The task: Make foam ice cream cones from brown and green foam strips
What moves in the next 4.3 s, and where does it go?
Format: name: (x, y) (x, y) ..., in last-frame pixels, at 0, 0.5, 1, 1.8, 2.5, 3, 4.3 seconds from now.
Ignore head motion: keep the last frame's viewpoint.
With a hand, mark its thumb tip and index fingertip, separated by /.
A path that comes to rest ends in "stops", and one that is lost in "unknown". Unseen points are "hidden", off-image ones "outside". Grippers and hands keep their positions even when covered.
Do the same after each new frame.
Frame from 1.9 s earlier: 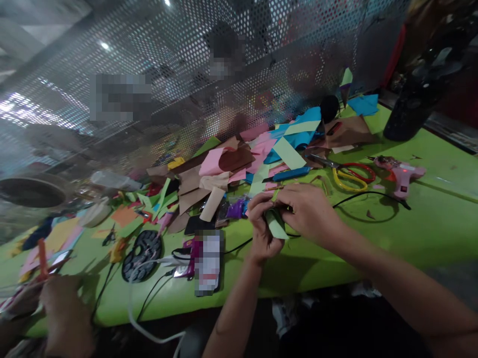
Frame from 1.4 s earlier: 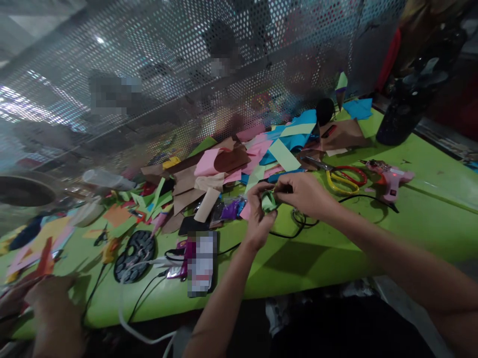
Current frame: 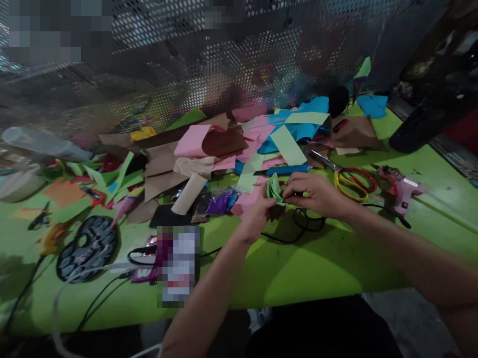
green and brown foam ice cream cone: (275, 192) (273, 191) (271, 187) (282, 184) (289, 185) (288, 189) (281, 187)
left hand: (279, 201)/(278, 186) (276, 199)/(277, 183) (277, 196)/(274, 183) (282, 196)/(284, 175) (284, 196)/(286, 186) (291, 197)/(290, 189) (284, 190)/(288, 190)
right hand: (284, 198)/(284, 203) (285, 195)/(283, 196) (285, 196)/(279, 197) (289, 189)/(291, 193) (291, 184)/(295, 166) (289, 185)/(288, 176) (288, 194)/(291, 199)

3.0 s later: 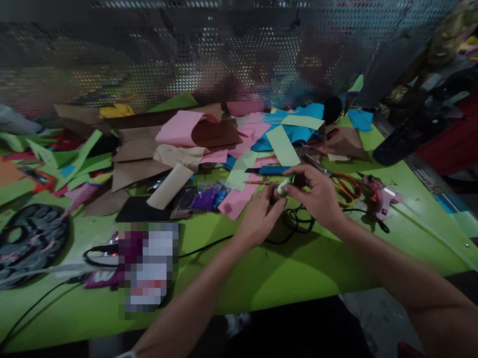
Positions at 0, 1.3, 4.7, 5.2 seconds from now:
green and brown foam ice cream cone: (282, 189) (275, 187) (269, 185) (265, 184)
left hand: (284, 198)/(283, 190) (278, 190)/(281, 190) unknown
right hand: (284, 186)/(284, 176) (282, 195)/(284, 200) (282, 191)/(279, 195) (283, 189)/(279, 192)

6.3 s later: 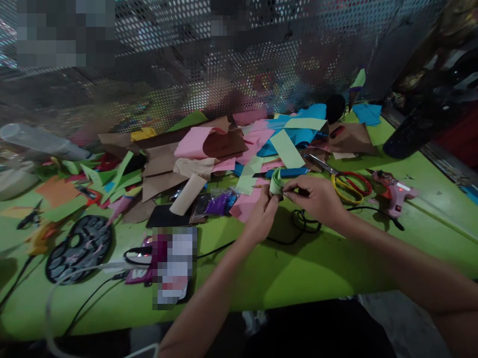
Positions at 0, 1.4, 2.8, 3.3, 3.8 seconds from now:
green and brown foam ice cream cone: (276, 185) (278, 188) (270, 187) stops
left hand: (278, 194)/(278, 194) (282, 204)/(284, 193) unknown

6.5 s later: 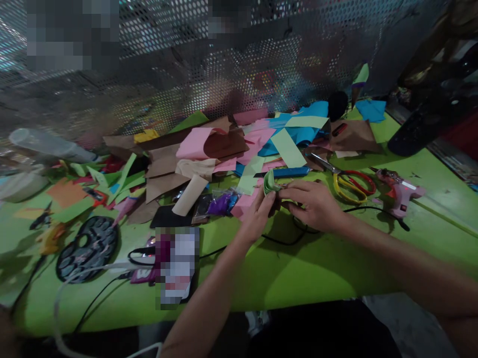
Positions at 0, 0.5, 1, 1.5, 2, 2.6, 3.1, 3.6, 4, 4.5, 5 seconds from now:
pink hot glue gun: (402, 190) (402, 190) (402, 190) (402, 190) (402, 190) (408, 191) (445, 185) (329, 196) (323, 196) (316, 197) (317, 196)
left hand: (275, 191)/(278, 188) (274, 190)/(274, 195) (275, 191)/(276, 196) (273, 190)/(276, 190) (275, 191)/(275, 192) (269, 187)/(271, 181) (267, 186)/(271, 185) (271, 189)/(276, 184) stops
right hand: (288, 199)/(276, 199) (288, 198)/(277, 201) (290, 196)/(277, 195) (291, 192)/(279, 192) (399, 181)/(400, 173) (395, 202)/(403, 204) (417, 206)/(413, 188) (319, 206)/(325, 206) unknown

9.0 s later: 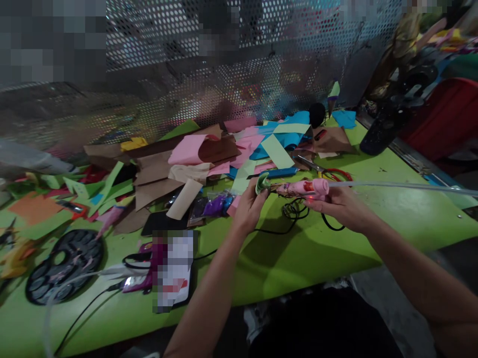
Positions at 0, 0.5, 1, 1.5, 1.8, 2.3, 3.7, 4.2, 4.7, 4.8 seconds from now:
green and brown foam ice cream cone: (262, 184) (258, 184) (262, 184) (263, 185) (262, 185) (267, 186) (270, 189) stops
pink hot glue gun: (308, 189) (377, 176) (380, 186) stops
right hand: (303, 202)/(302, 201) (373, 175)/(363, 186) (382, 181)/(391, 201) (278, 189)/(270, 190) (275, 187)/(267, 189) (275, 190)/(271, 194) (277, 195)/(274, 200) (279, 198)/(275, 202) stops

